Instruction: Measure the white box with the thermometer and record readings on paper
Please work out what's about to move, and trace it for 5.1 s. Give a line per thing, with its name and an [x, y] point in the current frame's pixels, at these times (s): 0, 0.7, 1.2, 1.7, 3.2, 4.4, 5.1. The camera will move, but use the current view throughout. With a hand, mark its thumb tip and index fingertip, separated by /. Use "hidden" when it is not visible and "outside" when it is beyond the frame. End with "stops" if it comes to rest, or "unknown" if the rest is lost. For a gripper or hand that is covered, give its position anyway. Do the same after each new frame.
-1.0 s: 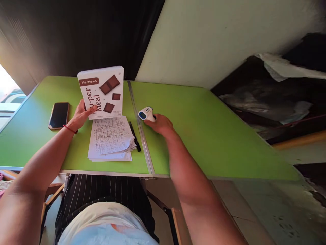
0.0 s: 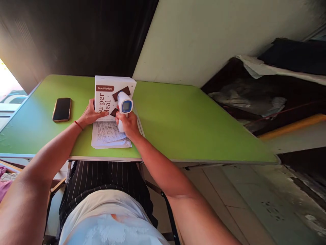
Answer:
white Super Meal box: [111, 98] [113, 100] [113, 100] [103, 90] stops
white and blue infrared thermometer: [124, 109] [123, 112] [124, 112] [139, 104] [146, 117] stops
black pen: [133, 128] [133, 128] [133, 128] [133, 128] [137, 135] [137, 128] [148, 117]
right hand: [115, 113]/[116, 114] [114, 116]/[114, 119] [115, 116]/[115, 120] [129, 110]/[132, 108] [133, 119]/[130, 118] [126, 119]/[128, 120] [128, 122]/[130, 122]

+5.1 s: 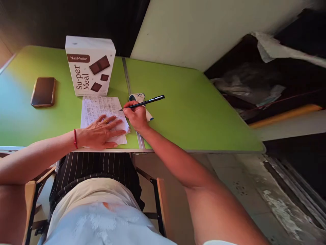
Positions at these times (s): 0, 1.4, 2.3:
black pen: [143, 103] [136, 106] [136, 106]

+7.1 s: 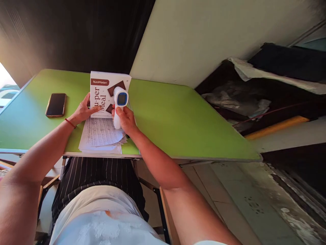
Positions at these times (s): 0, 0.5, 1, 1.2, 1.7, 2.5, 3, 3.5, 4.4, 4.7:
white Super Meal box: [108, 95] [102, 89] [98, 88] stops
white and blue infrared thermometer: hidden [134, 98] [137, 108] [140, 113] stops
black pen: [127, 135] [127, 135] [127, 135] [127, 135] [135, 113] [136, 123] stops
left hand: [103, 108]/[99, 98] [97, 104]/[89, 90] [94, 103]/[77, 83] [96, 103]/[81, 84] [113, 135]/[112, 123] [116, 138]/[112, 122] stops

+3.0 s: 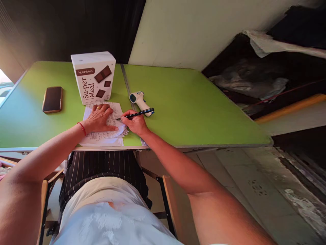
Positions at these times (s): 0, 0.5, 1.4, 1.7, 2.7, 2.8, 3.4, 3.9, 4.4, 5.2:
white Super Meal box: [94, 78] [94, 78] [94, 78] [94, 78] [94, 78] [94, 78] [106, 84] [105, 88] stops
white and blue infrared thermometer: [140, 102] [140, 102] [140, 102] [140, 102] [140, 102] [140, 102] [140, 102] [140, 102] [135, 104] [144, 79]
black pen: [135, 114] [136, 114] [137, 113] [137, 113] [125, 119] [124, 119] [123, 123] [125, 123] [134, 124] [134, 124]
right hand: [120, 118]/[122, 119] [120, 118]/[122, 119] [121, 118]/[123, 119] [122, 117]/[124, 118] [120, 120]/[117, 108] [121, 121]/[116, 109] [123, 118]/[115, 113] [129, 116]/[121, 110] [136, 114]/[140, 109] [141, 83]/[139, 88]

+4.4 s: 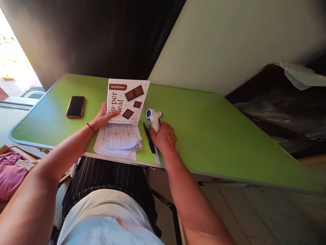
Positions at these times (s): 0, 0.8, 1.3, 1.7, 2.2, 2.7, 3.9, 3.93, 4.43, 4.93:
white and blue infrared thermometer: [154, 119] [169, 98] [145, 103] [143, 103] [145, 105] [145, 106] [145, 106] [145, 106] [146, 105] [148, 105]
left hand: [121, 112]/[113, 104] [116, 106]/[115, 102] [116, 106]/[115, 103] [118, 110]/[115, 103] [120, 114]/[114, 103] [118, 115]/[114, 102] unknown
right hand: [152, 129]/[157, 125] [162, 100]/[160, 105] [140, 104]/[137, 112] [137, 105]/[133, 110] [139, 105]/[130, 108] [139, 106]/[129, 109] [137, 107]/[129, 111] [137, 107]/[130, 111] [135, 108]/[129, 113] [139, 107]/[130, 110]

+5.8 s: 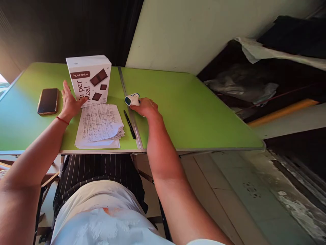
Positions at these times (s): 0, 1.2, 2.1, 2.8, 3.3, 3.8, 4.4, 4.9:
white and blue infrared thermometer: [134, 100] [132, 106] stops
black pen: [129, 124] [138, 111] [136, 115] [137, 115] stops
right hand: [130, 107]/[136, 106] [124, 107]/[124, 107] [118, 120]/[120, 120] [119, 119]/[121, 120] stops

